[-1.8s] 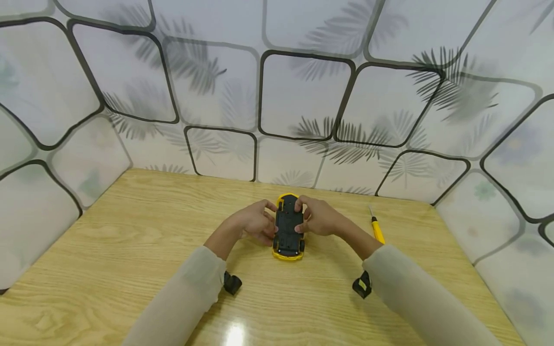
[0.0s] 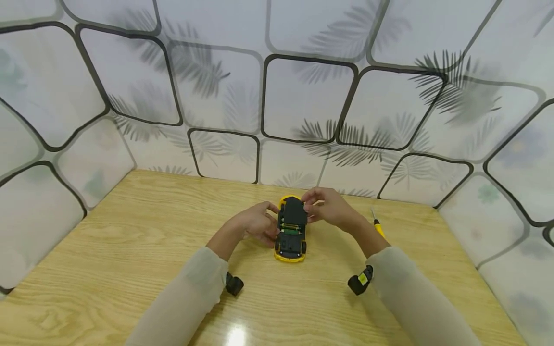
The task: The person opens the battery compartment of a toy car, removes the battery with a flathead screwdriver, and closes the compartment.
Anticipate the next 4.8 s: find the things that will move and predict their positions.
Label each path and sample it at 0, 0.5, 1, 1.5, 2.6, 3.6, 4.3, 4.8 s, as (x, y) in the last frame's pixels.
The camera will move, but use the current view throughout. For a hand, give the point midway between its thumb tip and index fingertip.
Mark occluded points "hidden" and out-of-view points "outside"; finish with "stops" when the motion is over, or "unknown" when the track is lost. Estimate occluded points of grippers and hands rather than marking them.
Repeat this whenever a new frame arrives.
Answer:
black battery cover: (295, 212) (315, 199) (322, 202) (323, 206) stops
right hand: (304, 204) (323, 192) (330, 193) (329, 198) (331, 199) (369, 198) (375, 215) (371, 223)

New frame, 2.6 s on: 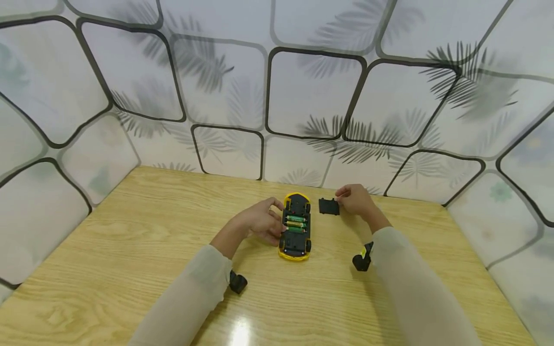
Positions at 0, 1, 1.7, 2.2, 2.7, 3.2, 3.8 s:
yellow-handled screwdriver: (386, 228) (386, 228) (386, 228) (382, 228) (383, 226) (379, 217) (372, 210)
right hand: (337, 197) (375, 196) (381, 213) (378, 222) (376, 222) (372, 215) (365, 209)

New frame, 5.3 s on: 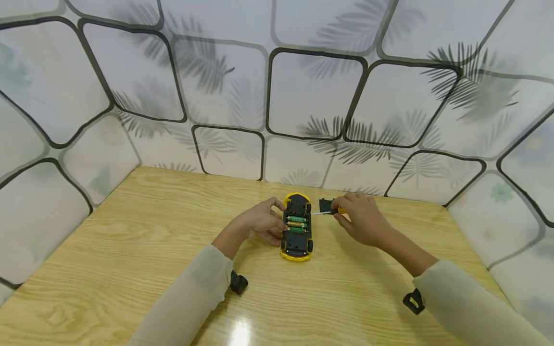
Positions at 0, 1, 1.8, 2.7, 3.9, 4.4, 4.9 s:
yellow-handled screwdriver: (338, 211) (327, 213) (317, 213) (330, 212) (335, 216) (333, 213) (321, 219)

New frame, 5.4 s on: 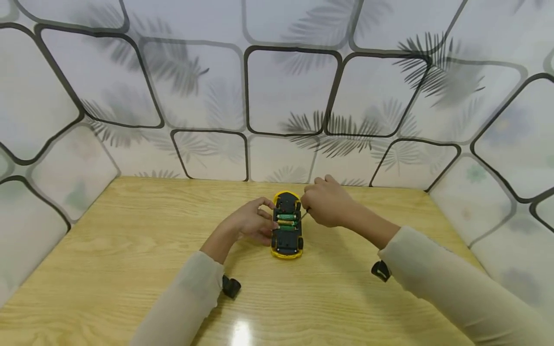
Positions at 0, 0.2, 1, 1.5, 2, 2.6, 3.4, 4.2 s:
yellow-handled screwdriver: (306, 214) (306, 214) (320, 213) (322, 216) (323, 217) (320, 218) (307, 217) (307, 219)
right hand: (310, 210) (308, 210) (314, 217) (315, 219) (316, 220) (315, 221) (312, 215) (308, 217)

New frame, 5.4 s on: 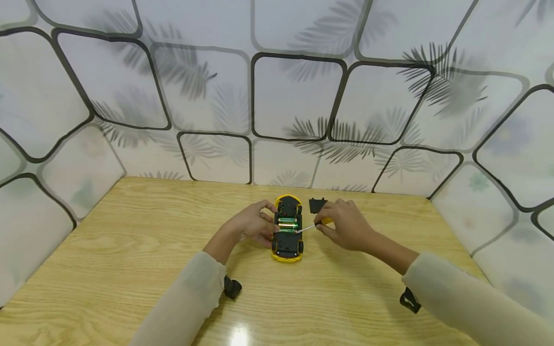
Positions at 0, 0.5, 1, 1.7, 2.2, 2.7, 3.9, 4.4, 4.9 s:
yellow-handled screwdriver: (321, 223) (324, 226) (324, 224) (305, 224) (320, 222) (322, 223) (325, 222) (332, 213) (337, 206)
right hand: (315, 226) (316, 229) (316, 228) (308, 222) (313, 226) (315, 228) (319, 224) (327, 213) (336, 207)

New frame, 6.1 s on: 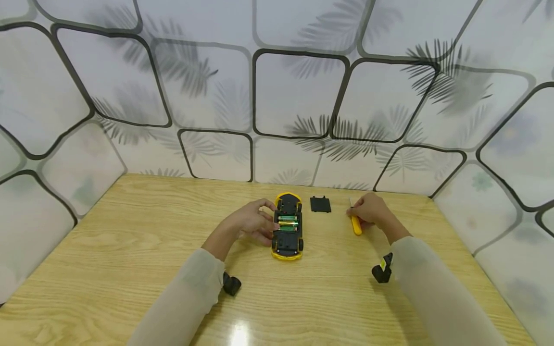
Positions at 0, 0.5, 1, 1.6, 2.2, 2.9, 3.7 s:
right hand: (349, 213) (351, 210) (346, 198) (320, 203) (297, 213) (295, 216) (291, 214)

